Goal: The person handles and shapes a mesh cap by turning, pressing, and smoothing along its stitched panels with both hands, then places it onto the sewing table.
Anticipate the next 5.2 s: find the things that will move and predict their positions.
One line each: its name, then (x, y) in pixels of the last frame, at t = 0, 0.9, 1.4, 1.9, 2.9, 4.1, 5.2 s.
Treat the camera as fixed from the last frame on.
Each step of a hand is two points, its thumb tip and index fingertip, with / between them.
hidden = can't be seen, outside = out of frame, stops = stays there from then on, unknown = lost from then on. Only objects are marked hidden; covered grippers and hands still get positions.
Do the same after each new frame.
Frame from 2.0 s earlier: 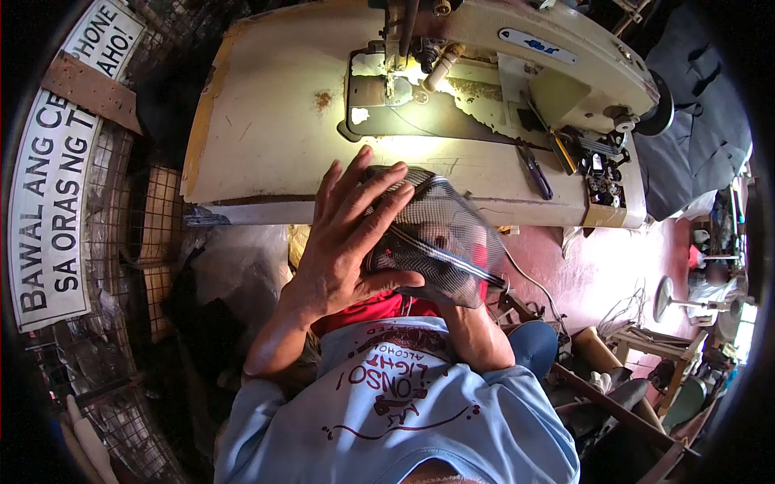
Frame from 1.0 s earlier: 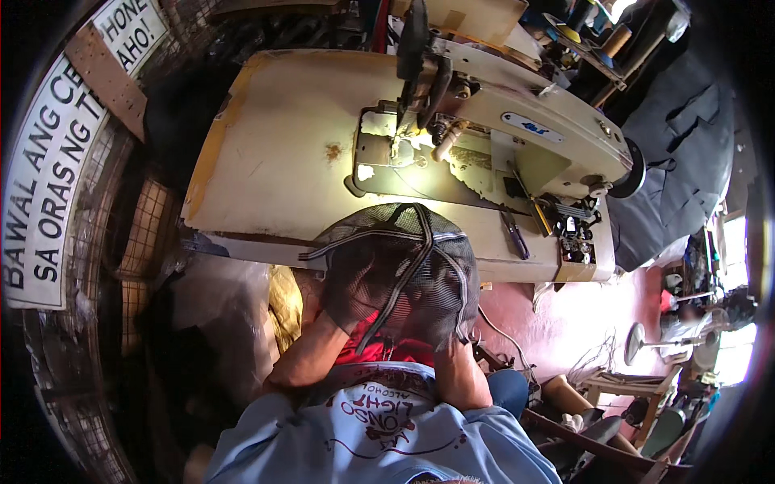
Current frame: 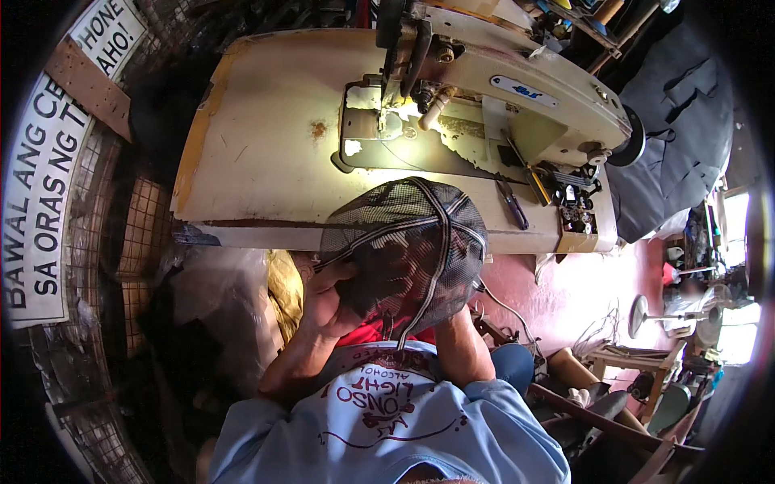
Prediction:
black mesh cap with striped seams: (404, 254) (403, 257) (393, 269) (400, 276) (371, 239) (345, 217) (358, 230)
left hand: (339, 267)/(377, 242) (353, 263)/(377, 236) (333, 281)/(360, 254) (326, 262)/(352, 248) (278, 271)/(307, 243) (261, 263)/(295, 216) (261, 235)/(263, 214)
right hand: (417, 248)/(403, 234) (422, 255)/(414, 237) (479, 249)/(455, 240) (489, 259)/(460, 249) (459, 256)/(421, 231) (451, 258)/(397, 225) (360, 217)/(348, 198)

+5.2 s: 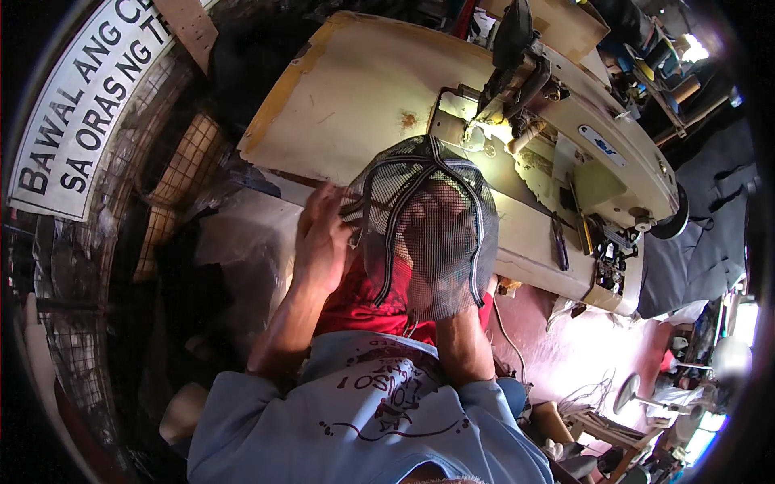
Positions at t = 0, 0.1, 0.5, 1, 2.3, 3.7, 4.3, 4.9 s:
black mesh cap with striped seams: (424, 224) (422, 226) (408, 228) (418, 239) (428, 249) (431, 265) (448, 274) (448, 276)
left hand: (335, 199)/(340, 180) (329, 207)/(314, 173) (405, 234)/(416, 198) (428, 264)/(442, 228) (422, 233)/(429, 184) (432, 302)/(459, 235) (423, 300)/(446, 235) (434, 284)/(453, 242)
right hand: (430, 213)/(422, 192) (427, 214)/(417, 196) (412, 221)/(394, 189) (418, 234)/(406, 206) (426, 238)/(431, 212) (428, 272)/(439, 231) (435, 277)/(421, 248) (435, 258)/(423, 247)

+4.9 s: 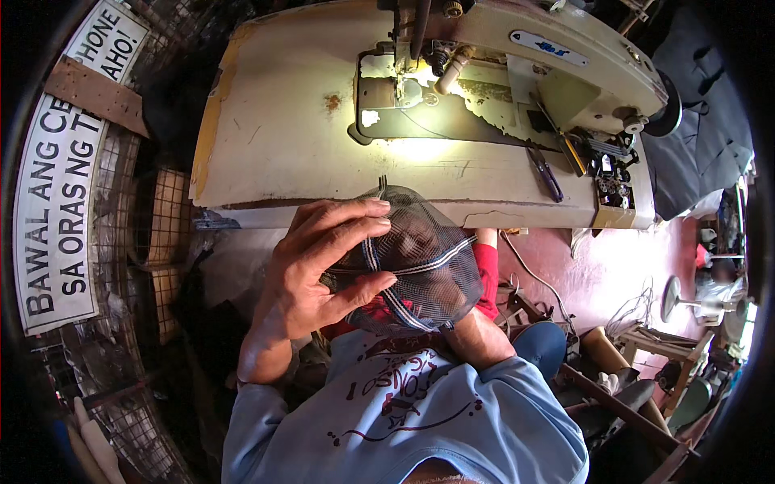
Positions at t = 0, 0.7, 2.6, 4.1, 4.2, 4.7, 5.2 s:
black mesh cap with striped seams: (406, 260) (407, 225) (382, 225) (341, 200) (335, 193) (294, 132) (297, 128)
left hand: (388, 275)/(388, 227) (305, 275)/(273, 206) (289, 228)/(305, 208) (271, 239)/(278, 216) (266, 239)/(270, 217) (204, 183)/(197, 171) (280, 193)/(270, 180)
right hand: (389, 243)/(376, 234) (458, 202)/(402, 166) (403, 239)/(417, 191) (426, 194)/(403, 166) (416, 193)/(401, 153) (395, 163)/(397, 139) (362, 203)/(357, 164)

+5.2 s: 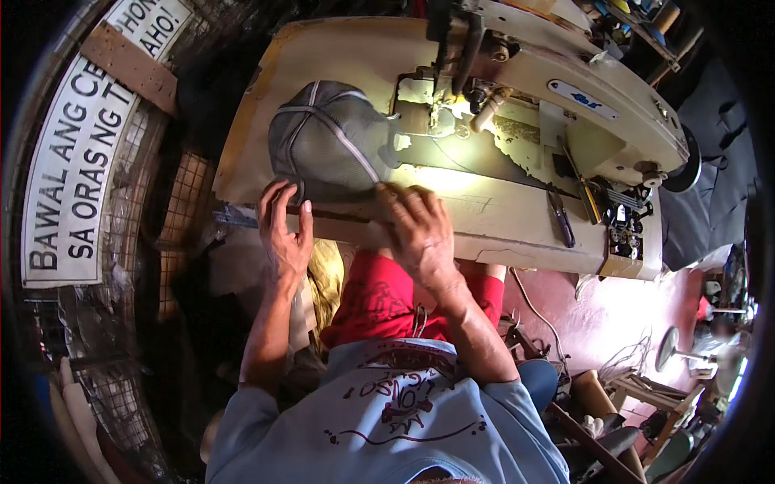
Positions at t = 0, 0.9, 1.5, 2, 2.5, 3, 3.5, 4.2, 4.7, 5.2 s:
black mesh cap with striped seams: (332, 140) (325, 138) (330, 137) (329, 139) (330, 146) (335, 151) (335, 150) (327, 129) (313, 125) (316, 135)
left hand: (306, 201)/(297, 186) (269, 187)/(264, 184) (289, 177)/(283, 176) (283, 184)/(277, 178) (303, 205)/(298, 183) (312, 228)/(314, 204) (311, 218)/(312, 202) (274, 146)/(275, 135) (303, 146)/(301, 115) (290, 159)/(276, 131)
right hand: (384, 224)/(386, 186) (388, 165)/(389, 129) (390, 159)/(395, 128) (390, 160)/(395, 128) (395, 165)/(396, 131) (402, 146)/(403, 126) (397, 154)/(402, 132) (373, 192)/(366, 166) (357, 136)/(324, 105) (376, 151)/(362, 123)

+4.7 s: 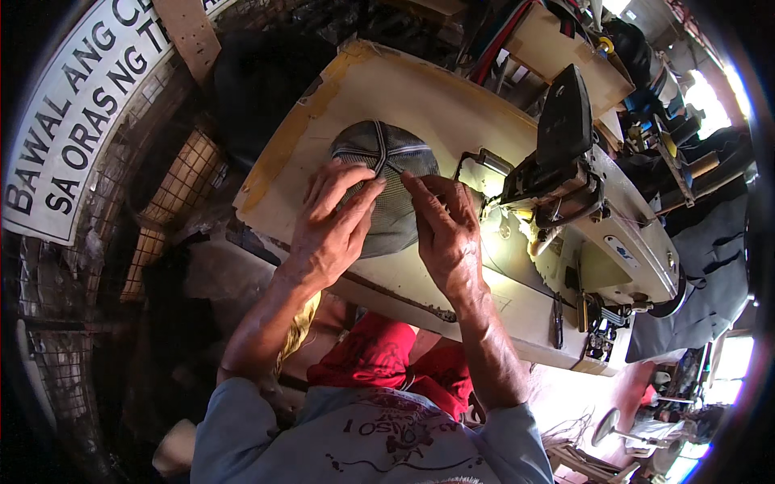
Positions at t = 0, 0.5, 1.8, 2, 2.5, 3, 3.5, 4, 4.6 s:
black mesh cap with striped seams: (384, 185) (384, 199) (379, 230) (380, 236) (381, 231) (362, 239) (361, 251) (356, 248) (349, 248)
left hand: (367, 205)/(386, 178) (350, 215)/(352, 185) (325, 264)/(318, 236) (339, 262)/(330, 232) (338, 302)/(337, 298) (335, 292)/(346, 296) (322, 307)/(330, 303) (311, 302)/(326, 288) (304, 284)/(326, 256)
right hand: (422, 213)/(409, 174) (437, 235)/(438, 207) (422, 254)/(441, 230) (426, 260)/(441, 239) (434, 270)/(448, 243) (417, 234)/(407, 211) (398, 255)/(377, 228) (408, 244)/(376, 211) (410, 233)/(389, 190)

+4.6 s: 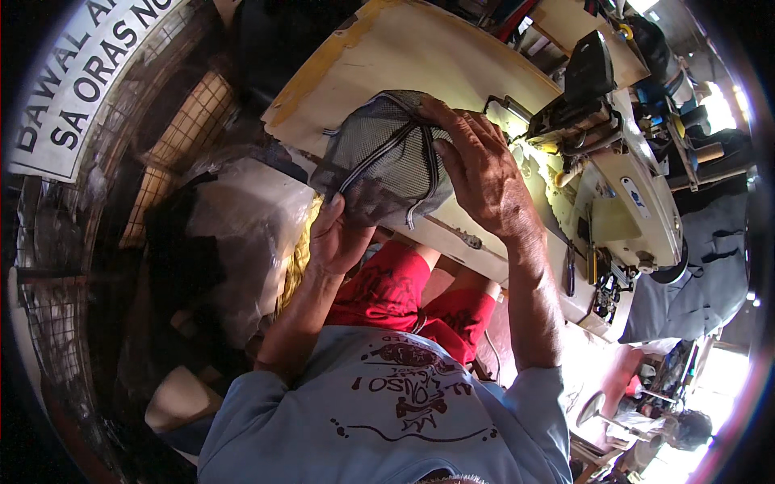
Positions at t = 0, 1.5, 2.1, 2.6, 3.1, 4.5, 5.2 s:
black mesh cap with striped seams: (385, 157) (398, 184) (398, 185) (399, 187) (393, 199) (438, 163) (439, 164)
left hand: (330, 199)/(356, 171) (387, 167)/(408, 149) (398, 172)/(419, 153) (373, 223)/(413, 175) (393, 191)/(404, 175) (347, 185)/(376, 171) (362, 175)/(381, 161)
right hand: (449, 144)/(434, 98) (413, 237)/(468, 91) (414, 242)/(466, 93) (369, 254)/(429, 176) (446, 279)/(466, 252) (493, 220)/(486, 188) (501, 222)/(484, 194)

